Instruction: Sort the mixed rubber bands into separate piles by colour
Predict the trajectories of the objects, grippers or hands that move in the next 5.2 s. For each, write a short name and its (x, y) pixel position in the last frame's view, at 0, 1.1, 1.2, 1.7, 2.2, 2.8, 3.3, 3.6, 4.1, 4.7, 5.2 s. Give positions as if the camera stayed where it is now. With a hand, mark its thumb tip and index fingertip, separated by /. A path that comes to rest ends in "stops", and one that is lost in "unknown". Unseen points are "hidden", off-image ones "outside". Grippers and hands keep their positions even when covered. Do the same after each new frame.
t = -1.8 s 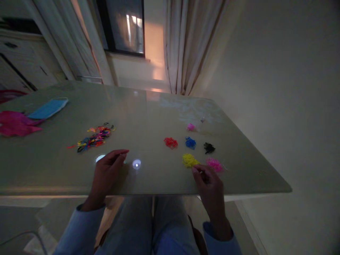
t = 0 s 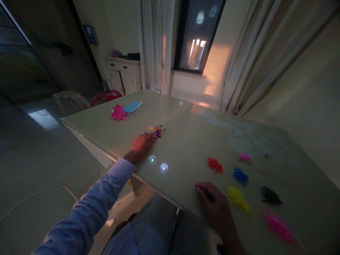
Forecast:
black rubber band: hidden (204, 160) (225, 168) (271, 190) hidden hidden hidden hidden hidden hidden hidden
yellow rubber band: hidden hidden hidden hidden hidden hidden hidden hidden (158, 139) (163, 138) (199, 154)
left hand: (154, 139)/(155, 139) (205, 161)/(204, 163) (226, 168)/(224, 170) (269, 183)/(263, 187) (265, 180)/(267, 183) (181, 162)/(184, 166) (171, 165)/(173, 167) (167, 161)/(170, 165) (164, 160)/(163, 164) stops
right hand: (198, 187)/(195, 188) (198, 189)/(193, 188) (197, 189)/(193, 189) (195, 189)/(190, 184) (191, 193)/(189, 190) (197, 190)/(194, 190) (191, 176)/(191, 174) (171, 150)/(170, 148) (160, 139)/(158, 142) (165, 137)/(166, 143) (200, 155)/(200, 159)

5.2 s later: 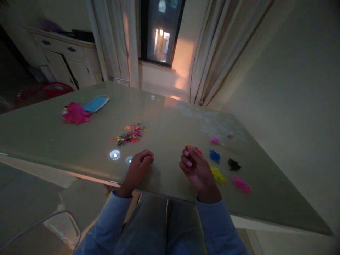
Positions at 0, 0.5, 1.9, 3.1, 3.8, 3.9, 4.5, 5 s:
yellow rubber band: (186, 146) (205, 153) hidden hidden hidden hidden hidden hidden
black rubber band: hidden hidden hidden hidden (119, 142) (119, 142) (133, 145) (175, 148)
left hand: (151, 157)/(151, 162) (151, 156)/(151, 162) (152, 155)/(152, 160) (134, 144)/(136, 147) (117, 144)/(119, 144) (116, 144)/(119, 145) (132, 146)/(131, 149) (174, 152)/(172, 154)
right hand: (189, 147)/(188, 150) (209, 156)/(208, 161) (227, 179)/(224, 178) (189, 174)/(184, 174) stops

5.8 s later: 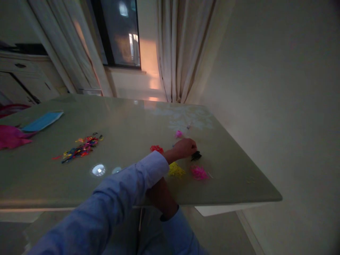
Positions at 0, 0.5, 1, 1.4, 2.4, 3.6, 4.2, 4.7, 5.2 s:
yellow rubber band: hidden hidden hidden hidden (100, 138) (140, 163) (166, 170) (179, 172) hidden
left hand: (194, 149)/(195, 152) (193, 150)/(194, 154) (149, 151)/(153, 151) (103, 164)/(109, 163) (94, 162)/(101, 163) (92, 163)/(97, 162) stops
right hand: (138, 179)/(134, 165) (139, 179)/(134, 169) (139, 180)/(135, 182) (137, 180)/(135, 181) (103, 138)/(105, 141) (135, 167)/(140, 167) (164, 171)/(167, 171) (182, 171)/(182, 171) (181, 168)/(180, 169)

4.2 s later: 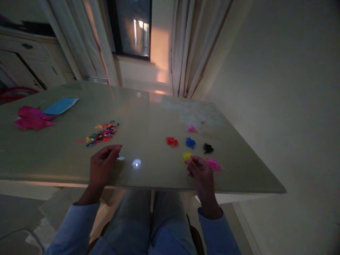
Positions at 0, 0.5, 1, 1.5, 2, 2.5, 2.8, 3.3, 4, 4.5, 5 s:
yellow rubber band: (188, 159) (197, 162) hidden hidden hidden hidden hidden hidden hidden hidden hidden
red rubber band: (81, 141) (81, 141) (81, 141) (81, 141) (81, 141) (80, 141) (80, 141) (92, 138) (154, 141) (176, 142) hidden
left hand: (120, 147)/(120, 147) (121, 148)/(120, 147) (120, 147)/(120, 147) (120, 148)/(120, 147) (122, 148)/(124, 149) (80, 141)/(82, 138) (74, 140)/(79, 142) (88, 139)/(89, 145) (155, 142)/(151, 147) (174, 140)/(173, 143) (170, 145)/(172, 147)
right hand: (187, 159)/(187, 160) (201, 161)/(199, 161) (198, 159)/(196, 160) (197, 162)/(194, 163) (164, 166)/(161, 165) (165, 167)/(165, 166) (166, 167)/(165, 167) (166, 167)/(165, 167) stops

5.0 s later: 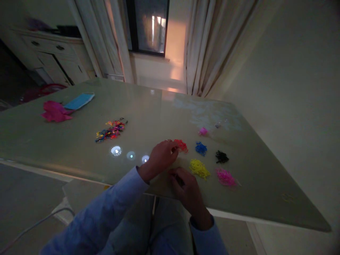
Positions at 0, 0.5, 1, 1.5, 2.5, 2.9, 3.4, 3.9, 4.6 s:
red rubber band: hidden hidden hidden (115, 135) (118, 130) (118, 131) (120, 129) (159, 147) (186, 150)
left hand: (177, 149)/(179, 151) (142, 157)/(145, 158) (136, 156)/(137, 159) (137, 161)/(140, 164) (137, 159)/(139, 163) (137, 158)/(139, 162) (137, 158)/(139, 162) (138, 156)/(138, 162) (138, 155)/(138, 160)
right hand: (172, 176)/(168, 176) (169, 172)/(168, 172) (127, 138)/(124, 137) (115, 133)/(116, 138) (118, 130)/(117, 131) (119, 129)/(119, 131) (122, 128)/(125, 131) (161, 146)/(161, 148) (189, 149)/(187, 153)

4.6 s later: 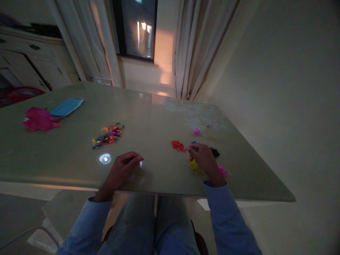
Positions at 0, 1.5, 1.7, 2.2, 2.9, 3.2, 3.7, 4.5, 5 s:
blue rubber band: hidden hidden hidden (113, 140) (153, 153) (192, 144) (197, 145) hidden hidden
left hand: (142, 157)/(142, 163) (114, 147)/(115, 144) (114, 143)/(115, 144) (113, 141)/(115, 142) (154, 153)/(151, 160) (190, 144)/(189, 149) (195, 142)/(193, 146) (149, 153)/(151, 152) (135, 157)/(139, 158)
right hand: (188, 148)/(186, 151) (159, 167)/(157, 168) (159, 167)/(157, 168) (159, 167)/(156, 168) (159, 168)/(155, 170) (160, 170)/(157, 173) (158, 172)/(156, 171) (158, 171)/(155, 173) (151, 160)/(148, 158)

